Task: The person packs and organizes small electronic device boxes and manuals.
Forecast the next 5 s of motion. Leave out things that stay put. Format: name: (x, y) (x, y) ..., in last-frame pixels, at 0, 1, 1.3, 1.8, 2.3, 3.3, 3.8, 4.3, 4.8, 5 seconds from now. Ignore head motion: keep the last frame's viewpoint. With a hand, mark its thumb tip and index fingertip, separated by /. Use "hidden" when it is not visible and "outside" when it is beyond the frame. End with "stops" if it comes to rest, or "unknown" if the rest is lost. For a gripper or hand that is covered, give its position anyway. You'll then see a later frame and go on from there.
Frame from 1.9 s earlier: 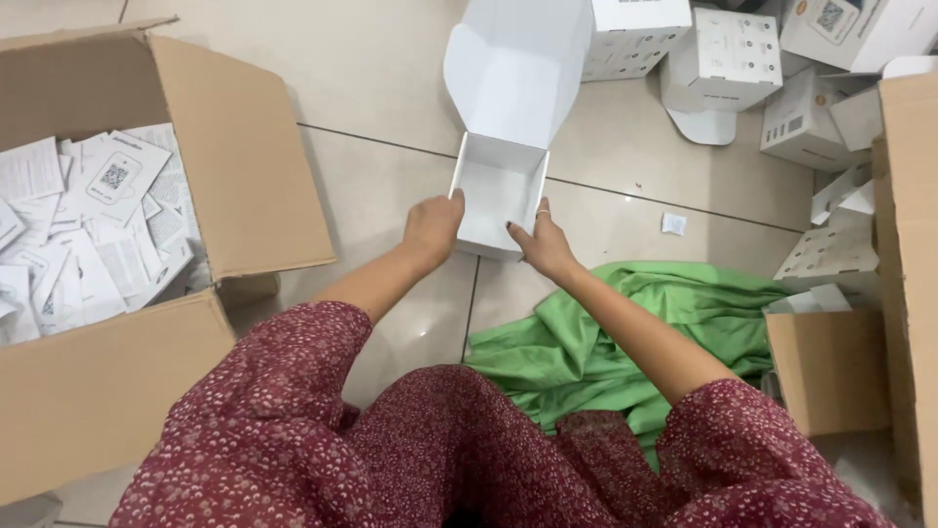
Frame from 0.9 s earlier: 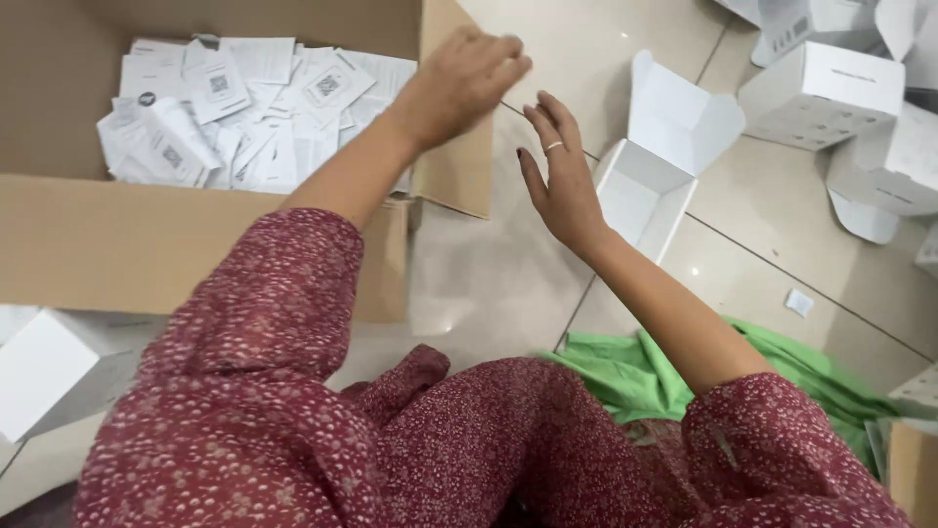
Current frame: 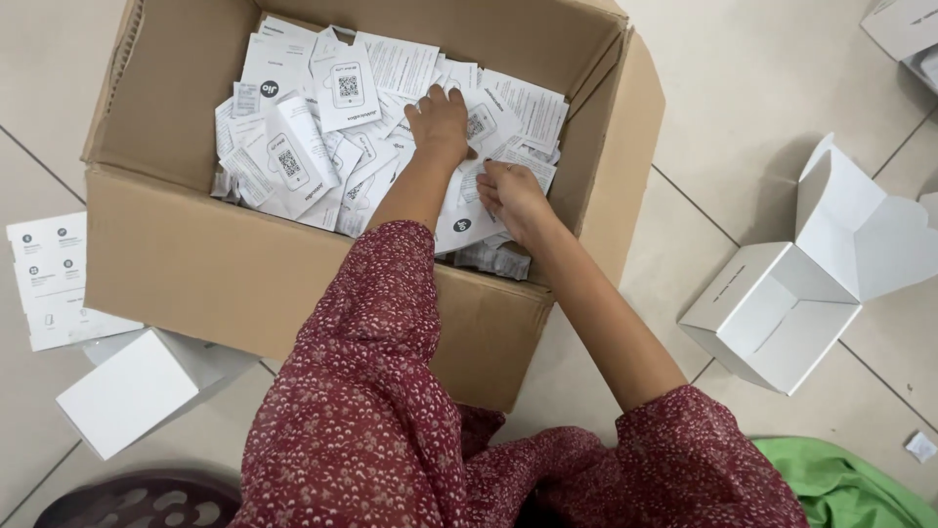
QR code leaflet: (484, 123) (784, 249) (742, 286) (718, 292) (718, 308) (718, 308) (718, 308) (718, 308) (718, 308) hidden
Jio logo manual: (465, 217) hidden hidden hidden hidden (446, 214) (496, 235) (521, 219) (761, 232) (794, 292)
left hand: (465, 150)/(451, 96) (741, 224)/(737, 226) (726, 272)/(719, 266) (693, 246)/(695, 248) (666, 124)/(668, 111) (437, 202)/(441, 194) (478, 219)/(490, 195) (531, 200)/(531, 183) (756, 202)/(745, 194) (780, 264)/(773, 253)
right hand: (488, 161)/(481, 166) (791, 258)/(804, 237) (746, 305)/(755, 295) (756, 299)/(757, 291) (683, 152)/(686, 122) (490, 219)/(487, 200) (574, 221)/(563, 201) (569, 222)/(574, 179) (809, 248)/(813, 226) (839, 301)/(838, 291)

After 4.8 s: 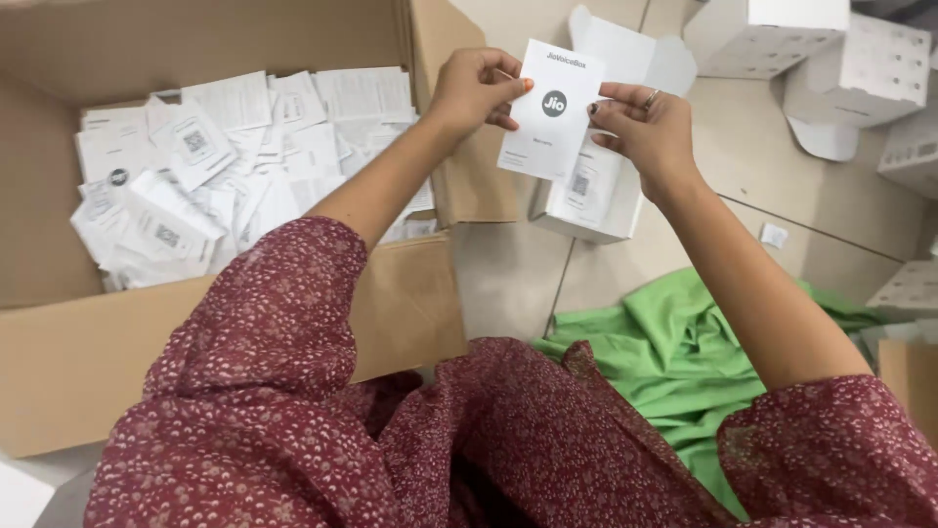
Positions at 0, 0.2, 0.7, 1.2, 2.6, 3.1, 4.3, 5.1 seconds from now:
Jio logo manual: (553, 109) (622, 159) (606, 183) (595, 187) stops
left hand: (536, 83)/(530, 81) (602, 139)/(595, 132) (581, 163)/(584, 156) (576, 125)/(577, 123) (441, 119)/(453, 113) (420, 127)/(427, 127) (440, 141)/(456, 129) (435, 87)/(431, 87)
right hand: (596, 110)/(600, 92) (660, 154)/(659, 146) (635, 187)/(637, 178) (634, 140)/(632, 127) (468, 116)/(455, 121) (464, 119)/(444, 119) (465, 137)/(450, 144) (444, 95)/(424, 96)

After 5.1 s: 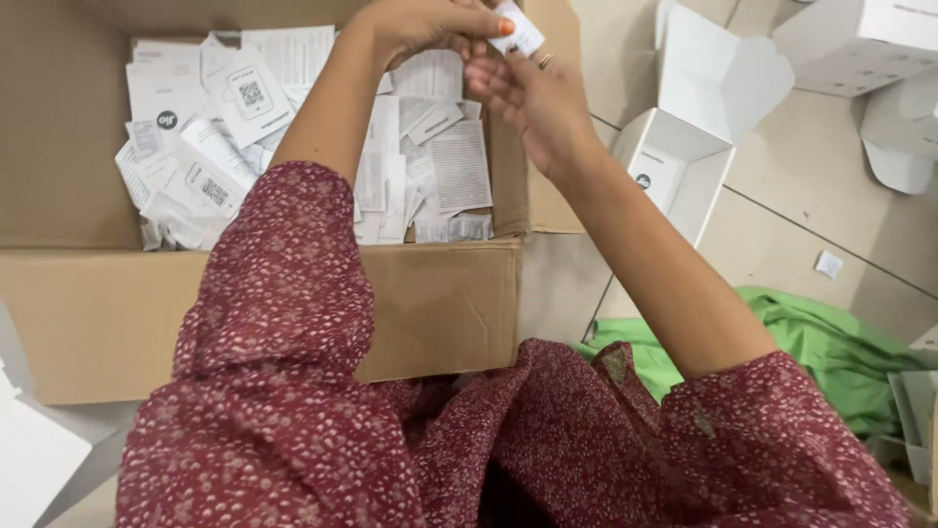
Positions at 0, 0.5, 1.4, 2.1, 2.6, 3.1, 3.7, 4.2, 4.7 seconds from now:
small white sachet: (514, 31) (658, 125) (630, 258) (630, 258) (630, 258) (630, 258) (630, 258) (630, 258) hidden
folded white cardboard insert with slot: hidden hidden hidden hidden outside outside hidden (755, 137) (634, 145)
left hand: (510, 40)/(504, 40) (644, 106)/(633, 104) outside (798, 496)/(832, 497) (824, 492)/(828, 487) outside unknown
right hand: (518, 51)/(494, 50) (680, 115)/(696, 108) outside outside outside outside unknown

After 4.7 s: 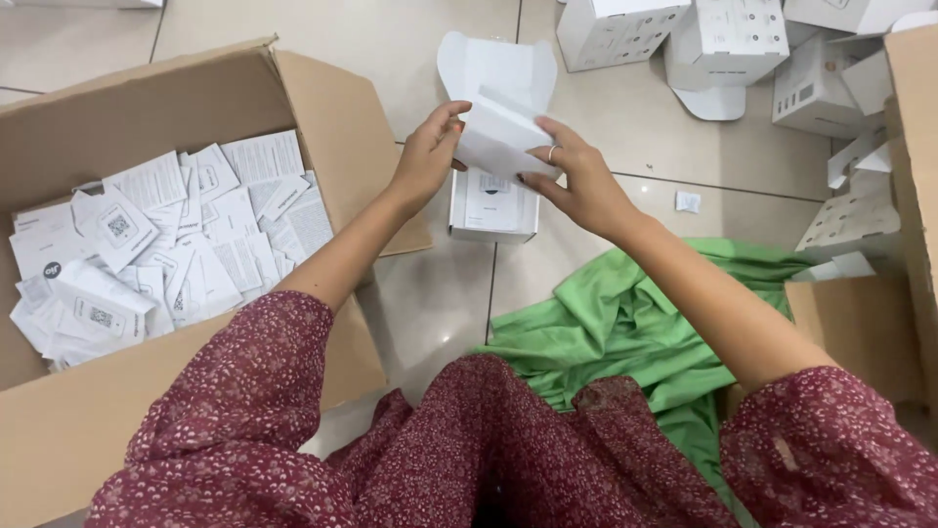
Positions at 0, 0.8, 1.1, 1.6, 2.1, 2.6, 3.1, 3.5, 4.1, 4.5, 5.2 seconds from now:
folded white cardboard insert with slot: (504, 138) (514, 146) (505, 144) (508, 157) (506, 189) (507, 182) (507, 174) (481, 208) stops
left hand: (461, 120)/(467, 102) (468, 120)/(462, 108) (471, 133)/(469, 131) (489, 184)/(472, 173) (477, 212)/(484, 209) (482, 203)/(493, 195) (497, 195)/(490, 184) (669, 103)/(685, 90) outside (887, 190)/(900, 137) outside
right hand: (529, 173)/(521, 154) (569, 129)/(542, 157) (553, 145)/(549, 131) (542, 160)/(541, 129) (540, 188)/(538, 164) (526, 178)/(523, 166) (532, 186)/(532, 178) (679, 119)/(692, 99) outside (931, 217)/outside outside

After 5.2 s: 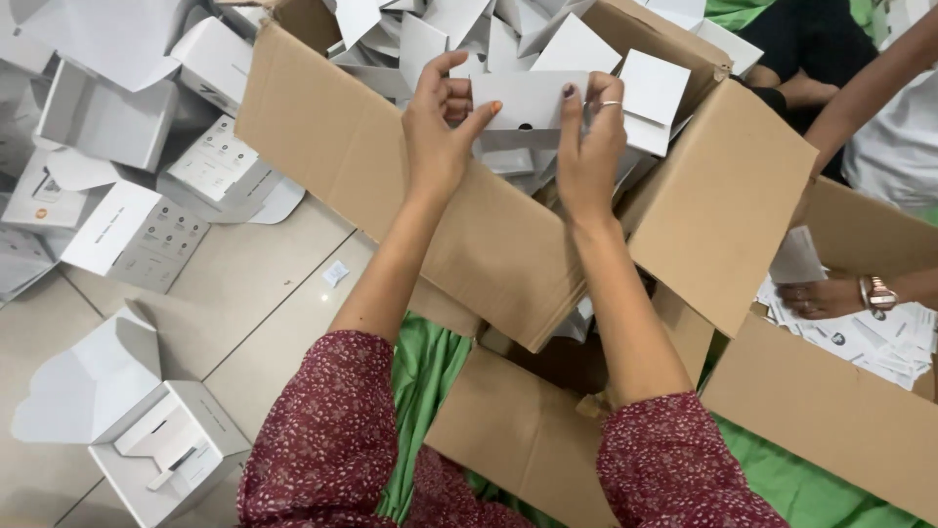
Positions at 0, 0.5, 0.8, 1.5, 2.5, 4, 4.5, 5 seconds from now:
white cardboard insert with round notch: (525, 106) (403, 165) outside (79, 386) (121, 419) (158, 411) (117, 429) (145, 408)
left hand: (495, 106)/(471, 62) (389, 170)/(374, 139) (66, 333)/outside (42, 398)/(89, 374) (116, 401)/(138, 388) (174, 407)/(176, 400) (196, 424)/(114, 385) (190, 391)/(154, 364)
right hand: (563, 90)/(572, 97) (489, 164)/(506, 162) (51, 202)/(63, 177) (161, 361)/(197, 311) (133, 353)/(173, 338) (204, 350)/(196, 342) (214, 405)/(174, 359) (237, 395)/(182, 343)

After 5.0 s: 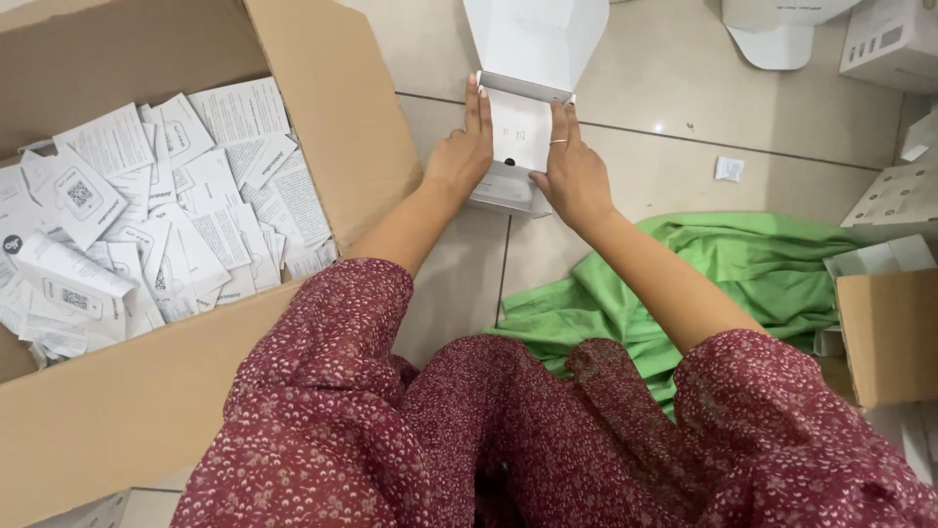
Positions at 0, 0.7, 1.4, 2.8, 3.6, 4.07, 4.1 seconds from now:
white product box with hinged lid: (516, 144) (516, 144) (509, 158) (531, 184) (539, 175) (524, 185) (523, 183)
white cardboard insert with round notch: (517, 133) (520, 128) (522, 175) stops
left hand: (473, 140)/(480, 92) (512, 179)/(486, 117) (486, 45)/(461, 67) (481, 97)/(477, 96) (501, 181)/(481, 151) (462, 127)/(460, 117) (459, 124)/(459, 117)
right hand: (533, 182)/(560, 104) (545, 171)/(544, 138) (583, 62)/(613, 48) (575, 136)/(591, 97) (566, 185)/(568, 194) (579, 192)/(589, 166) (579, 196)/(586, 165)

